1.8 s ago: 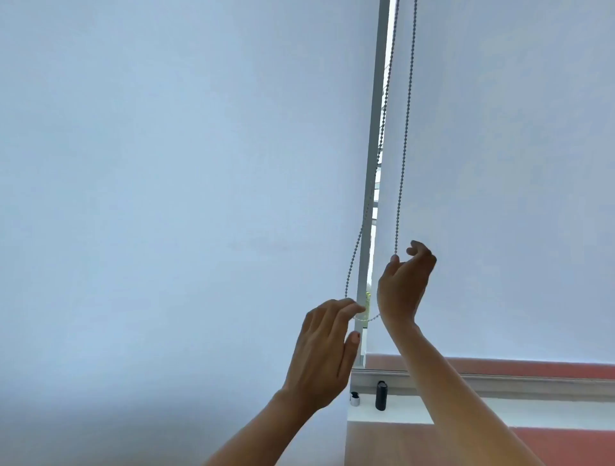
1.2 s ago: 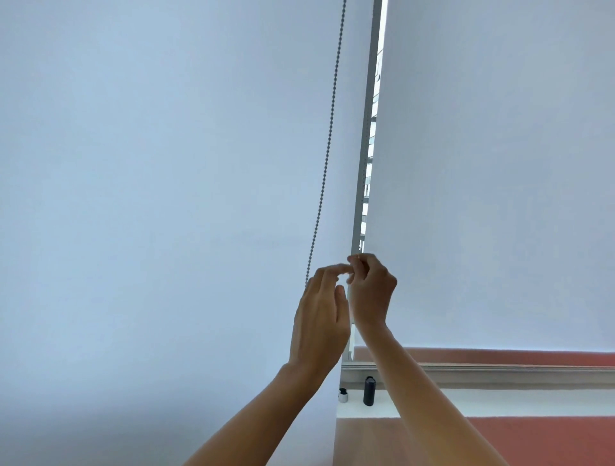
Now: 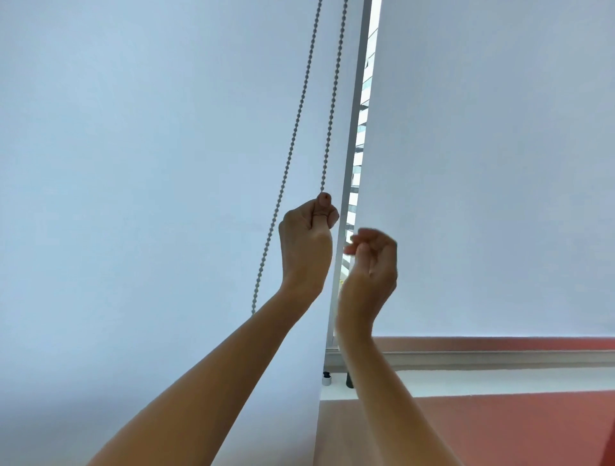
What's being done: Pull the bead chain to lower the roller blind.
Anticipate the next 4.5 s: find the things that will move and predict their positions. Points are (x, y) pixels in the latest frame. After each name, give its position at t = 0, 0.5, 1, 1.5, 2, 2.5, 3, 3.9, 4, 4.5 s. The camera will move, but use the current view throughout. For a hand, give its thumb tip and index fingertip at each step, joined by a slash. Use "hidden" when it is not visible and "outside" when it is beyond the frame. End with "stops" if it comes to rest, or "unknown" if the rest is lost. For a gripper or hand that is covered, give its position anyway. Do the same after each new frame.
white bead chain loop: (324, 178) (345, 134) (372, 144) (382, 149) (383, 168) (388, 172) (331, 177) (342, 175) (344, 175) (350, 191)
white roller blind: (171, 231) (171, 231) (156, 227) (153, 211) (170, 211) (170, 211) (170, 211) (181, 206) (183, 207) (185, 218)
left hand: (322, 196)/(326, 233) (339, 205)/(335, 245) (351, 237)/(350, 266) (355, 245)/(360, 282) (310, 229)/(308, 223) (316, 216)/(341, 243) (325, 231)/(338, 258) (336, 264)/(344, 284) (338, 263)/(345, 283) (339, 294)/(342, 316)
right hand: (362, 251)/(356, 237) (342, 153)/(324, 161) (364, 170)/(351, 187) (373, 177)/(357, 190) (378, 206)/(357, 216) (384, 209)/(363, 213) (387, 237)/(399, 211) (334, 246)/(321, 259) (336, 248)/(323, 262) (337, 277)/(323, 296)

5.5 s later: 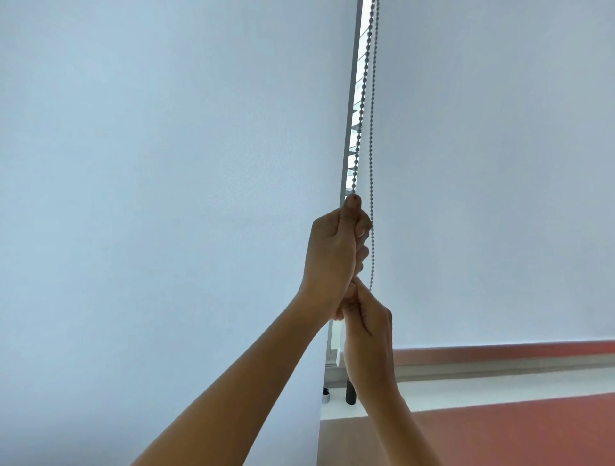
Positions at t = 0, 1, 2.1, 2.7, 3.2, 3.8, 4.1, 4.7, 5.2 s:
white bead chain loop: (356, 183) (355, 164) (365, 194) (346, 157) (353, 124) (367, 179) (380, 193) (339, 167) (333, 178)
white roller blind: (170, 231) (180, 208) (165, 235) (162, 219) (162, 214) (164, 224) (167, 239) (162, 227) (167, 240)
left hand: (354, 195)/(357, 239) (339, 272)/(340, 307) (321, 225)/(347, 216) (338, 173)/(344, 211) (343, 186)/(343, 222) (354, 317)/(353, 341) (327, 265)/(343, 271) (331, 179)/(341, 220) (325, 190)/(339, 236)
right hand: (353, 287)/(337, 306) (343, 222)/(336, 236) (352, 275)/(345, 305) (344, 272)/(327, 290) (348, 137)/(327, 152) (359, 255)/(351, 284) (369, 268)/(362, 298) (328, 349)/(320, 375) (371, 254)/(346, 250)

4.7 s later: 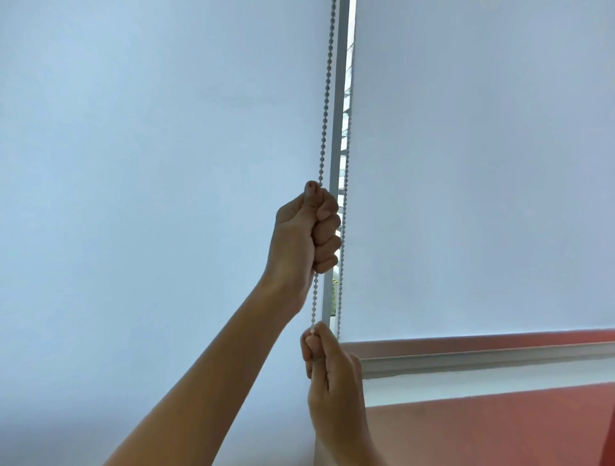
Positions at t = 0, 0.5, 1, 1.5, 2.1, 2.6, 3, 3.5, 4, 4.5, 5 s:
white bead chain loop: (321, 173) (314, 183) (305, 187) (327, 146) (323, 198) (318, 185) (309, 186) (314, 197) (332, 136) (325, 191) (324, 183)
white roller blind: (163, 231) (168, 242) (170, 246) (168, 244) (174, 242) (169, 241) (157, 236) (155, 235) (147, 223) (150, 218) (146, 202)
left hand: (314, 184)/(321, 221) (307, 194)/(320, 235) (296, 285)/(296, 320) (302, 264)/(313, 292) (303, 210)/(332, 213) (317, 190)/(318, 227) (308, 196)/(313, 243) (312, 253)/(311, 298) (309, 266)/(302, 312) (270, 227)/(324, 241) (313, 160)/(327, 202)
right hand: (317, 339)/(309, 362) (354, 250)/(331, 248) (324, 157)/(288, 167) (324, 167)/(310, 180) (323, 249)/(312, 272) (313, 306)/(307, 332) (331, 245)/(317, 244) (336, 157)/(301, 164) (338, 143)/(324, 188) (330, 203)/(317, 249) (317, 321)/(308, 361)

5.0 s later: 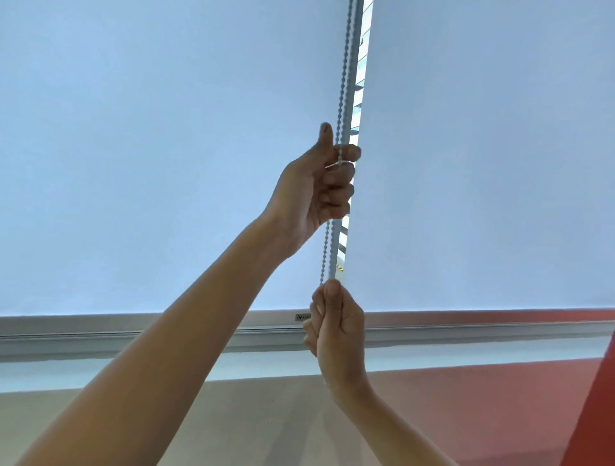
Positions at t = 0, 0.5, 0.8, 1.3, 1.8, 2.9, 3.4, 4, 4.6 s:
white bead chain loop: (340, 149) (327, 110) (335, 154) (322, 162) (349, 146) (338, 116) (333, 170) (334, 138) (344, 148)
white roller blind: (168, 161) (172, 153) (169, 149) (159, 138) (158, 117) (163, 98) (176, 103) (172, 85) (174, 77)
left hand: (332, 125)/(344, 166) (327, 125)/(315, 180) (328, 190)/(327, 241) (316, 284)/(306, 325) (297, 232)/(332, 241) (332, 124)/(329, 174) (321, 260)/(313, 300) (316, 269)/(317, 301) (306, 193)/(338, 198)
right hand: (329, 282)/(320, 318) (358, 207)/(338, 205) (366, 140)/(340, 140) (332, 132)/(311, 146) (341, 168)/(327, 197) (358, 218)/(329, 227) (369, 201)/(345, 200) (342, 143)/(316, 171) (335, 200)/(319, 236)

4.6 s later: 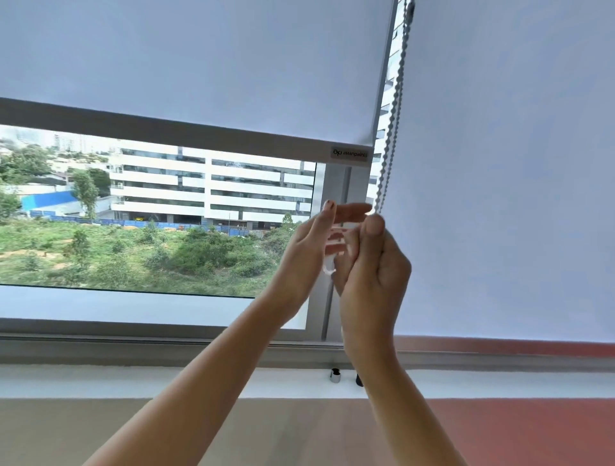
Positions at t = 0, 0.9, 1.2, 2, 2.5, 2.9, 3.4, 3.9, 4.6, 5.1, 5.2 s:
white bead chain loop: (387, 159) (367, 156) (351, 160) (386, 194) (428, 103) (389, 148) (379, 117) (372, 100) (361, 148) (358, 145) (357, 155)
white roller blind: (192, 65) (188, 48) (188, 50) (189, 2) outside outside outside hidden hidden hidden hidden
left hand: (333, 206)/(369, 213) (364, 168)/(372, 212) (348, 176)/(358, 223) (378, 278)/(378, 323) (360, 236)/(383, 263) (360, 173)/(401, 182) (375, 123)/(398, 159) (365, 115)/(357, 171) (348, 211)/(347, 264) (342, 226)/(335, 288) (338, 258)/(333, 316)
right hand: (371, 219)/(350, 260) (353, 315)/(334, 346) (388, 260)/(364, 267) (406, 113)/(364, 115) (414, 127)/(398, 144) (364, 255)/(346, 259) (353, 337)/(341, 340) (375, 292)/(356, 276) (429, 208)/(399, 201) (406, 173)/(381, 167) (408, 160)/(380, 154)

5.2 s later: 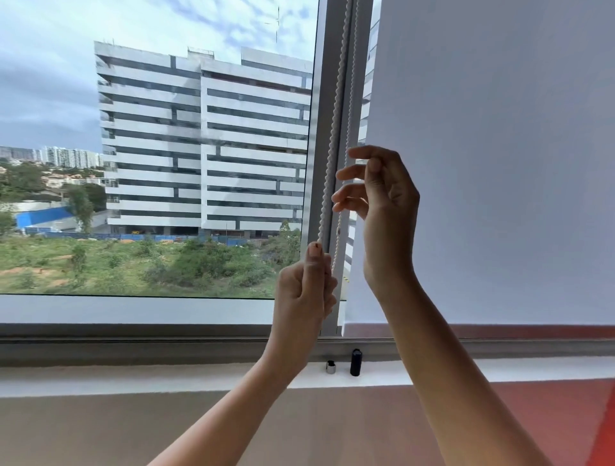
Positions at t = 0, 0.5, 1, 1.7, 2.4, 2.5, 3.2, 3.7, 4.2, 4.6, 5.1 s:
white bead chain loop: (329, 163) (320, 163) (360, 134) (339, 152) (309, 171) (310, 170) (338, 154) (340, 163) (352, 156) (335, 149) (334, 169)
left hand: (317, 246)/(315, 293) (305, 269)/(301, 306) (291, 226)/(318, 245) (336, 170)/(342, 200) (303, 229)/(304, 257) (301, 252)/(301, 278) (313, 259)/(317, 284) (312, 227)/(328, 235) (353, 166)/(349, 192) (335, 160)/(323, 202) (327, 220)/(320, 263)
right hand: (373, 166)/(351, 161) (326, 147)/(302, 143) (349, 170)/(339, 178) (332, 272)/(314, 269) (360, 200)/(334, 203) (350, 198)/(327, 200) (335, 169)/(322, 183) (327, 237)/(318, 256) (338, 247)/(331, 274) (332, 249)/(322, 259) (368, 191)/(351, 194)

